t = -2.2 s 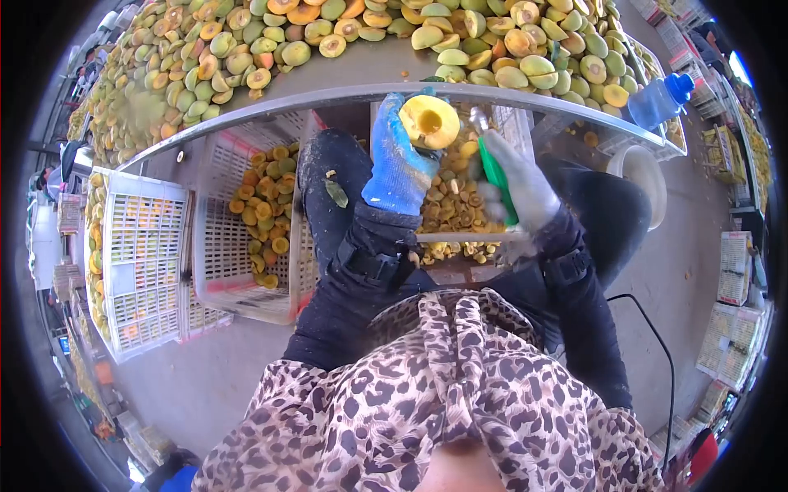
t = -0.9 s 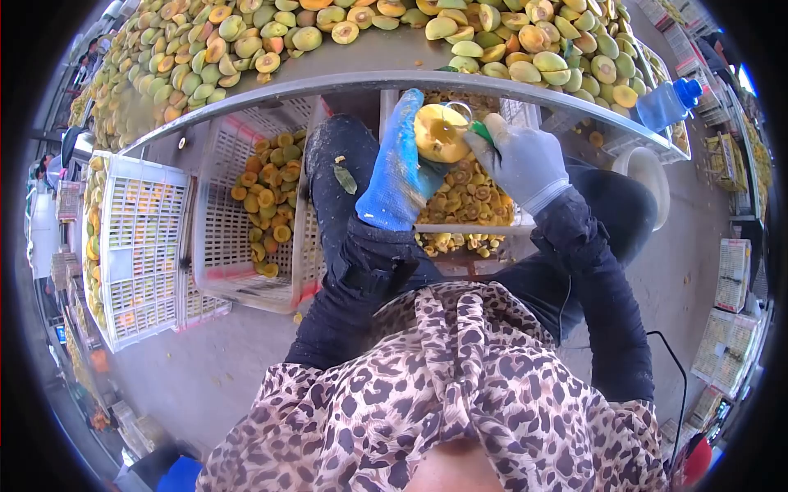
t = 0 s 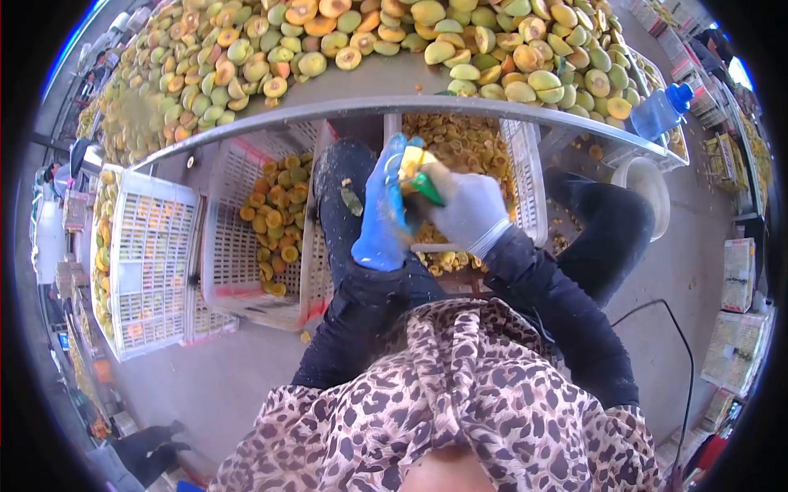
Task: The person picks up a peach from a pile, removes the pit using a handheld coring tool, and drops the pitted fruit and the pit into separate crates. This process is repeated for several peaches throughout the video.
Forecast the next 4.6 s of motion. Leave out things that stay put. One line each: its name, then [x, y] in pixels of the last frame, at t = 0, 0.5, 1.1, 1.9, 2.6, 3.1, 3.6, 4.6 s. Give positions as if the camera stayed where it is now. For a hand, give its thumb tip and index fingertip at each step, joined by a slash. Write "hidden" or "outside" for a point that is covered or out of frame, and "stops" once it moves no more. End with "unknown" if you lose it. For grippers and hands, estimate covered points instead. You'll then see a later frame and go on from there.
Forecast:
green-handled coring tool: [425, 186] [484, 181] [503, 121] [495, 126] [457, 167] [473, 196] [504, 146] [473, 209]
peach half: [464, 73] [464, 73] [449, 74] [469, 113] [451, 142] [468, 164] [437, 136] hidden
left hand: [390, 150]/[408, 145] [386, 89]/[383, 62] [446, 57]/[449, 64] [447, 84]/[477, 101] [443, 121]/[452, 100] [456, 127]/[478, 116] [411, 107]/[435, 112] [455, 82]/[435, 74]
right hand: [422, 202]/[426, 176] [475, 187]/[489, 178] [500, 126]/[501, 131] [490, 131]/[494, 136] [464, 174]/[463, 189] [471, 184]/[481, 227] [493, 149]/[501, 164] [468, 210]/[484, 214]

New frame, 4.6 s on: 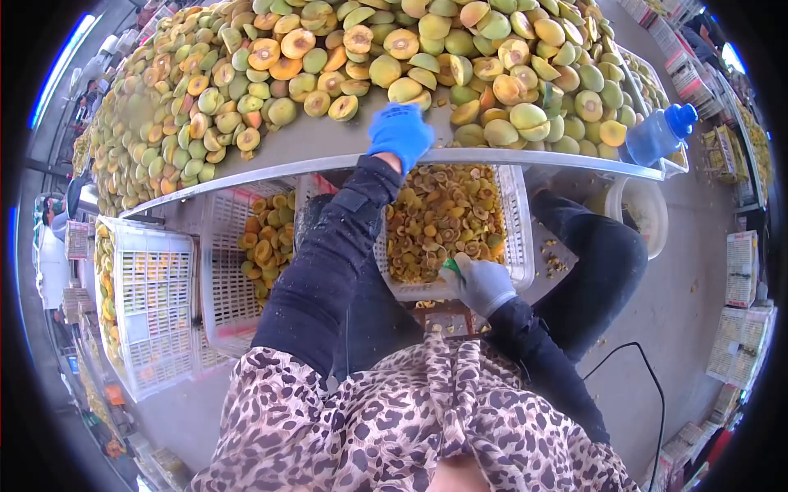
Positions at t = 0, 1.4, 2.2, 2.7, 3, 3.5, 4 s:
green-handled coring tool: [451, 266] [452, 295] [449, 296] [446, 236] [471, 255] [437, 315] [447, 262]
peach half: hidden [426, 245] [425, 248] [408, 223] [378, 213] [385, 228] [402, 243]
left hand: [428, 126]/[408, 117] [427, 221]/[412, 174] [384, 200]/[432, 226] [386, 196]/[407, 174] [352, 189]/[368, 167] [362, 198]/[377, 171] [374, 216]/[394, 196]
right hand: [445, 268]/[462, 269] [438, 265]/[449, 305] [446, 275]/[448, 324] [439, 244]/[446, 248] [452, 264]/[471, 262] [422, 291]/[438, 316] [431, 274]/[458, 272]

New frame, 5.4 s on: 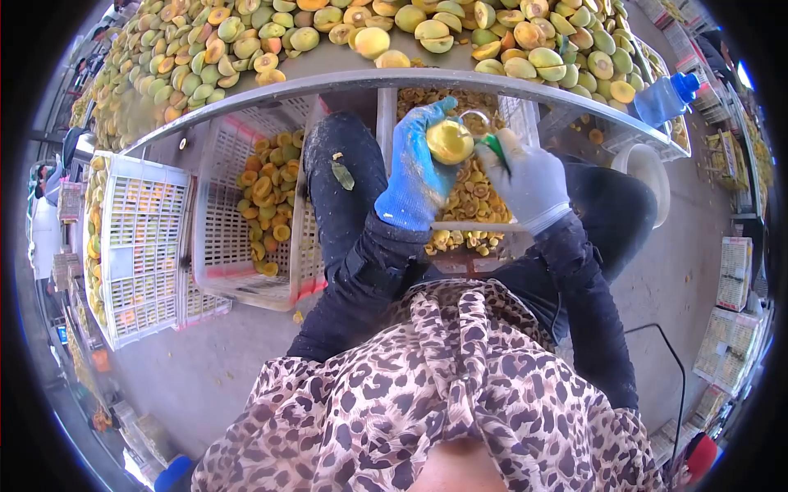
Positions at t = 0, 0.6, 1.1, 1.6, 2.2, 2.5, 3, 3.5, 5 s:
green-handled coring tool: [490, 141] [524, 159] [478, 152] [466, 83] [448, 147] [480, 140] [501, 154] [512, 199] [471, 125]
peach half: [393, 60] [393, 60] [411, 55] [443, 48] [444, 106] [475, 101] [489, 123] [530, 141] [443, 133]
left hand: [465, 137]/[452, 107] [302, 97]/[293, 87] [408, 49]/[399, 43] [433, 27]/[443, 31] [404, 71]/[439, 80] [419, 43]/[469, 75] [446, 46]/[503, 96] [462, 66]/[513, 113] [429, 109]/[464, 138]
right hand: [482, 147]/[502, 153] [516, 155]/[530, 163] [469, 154]/[480, 152] [451, 86]/[459, 98] [437, 174]/[441, 152] [468, 139]/[457, 172] [479, 169]/[481, 180] [511, 161]/[493, 204] [489, 130]/[495, 125]

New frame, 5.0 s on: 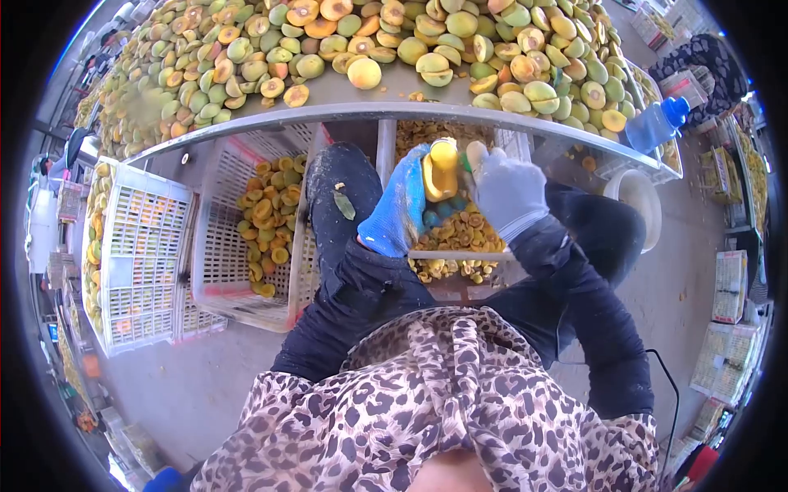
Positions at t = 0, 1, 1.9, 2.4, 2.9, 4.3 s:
green-handled coring tool: [467, 160] [456, 121] [456, 160] [482, 221] [493, 203] [493, 157]
peach half: [364, 73] [397, 85] [427, 139] [452, 161] [410, 148] hidden
peach half: hidden [342, 75] [342, 75] [342, 75] [342, 75] [430, 78]
left hand: [428, 146]/[460, 174] [373, 57]/[406, 65] [415, 114]/[425, 98] [431, 121]/[463, 120] [381, 118]/[420, 111] [430, 43]/[448, 48]
right hand: [484, 165]/[489, 160] [448, 128]/[457, 129] [444, 170]/[452, 170] [465, 191]/[470, 236] [496, 171]/[489, 207] [487, 164]/[490, 160]

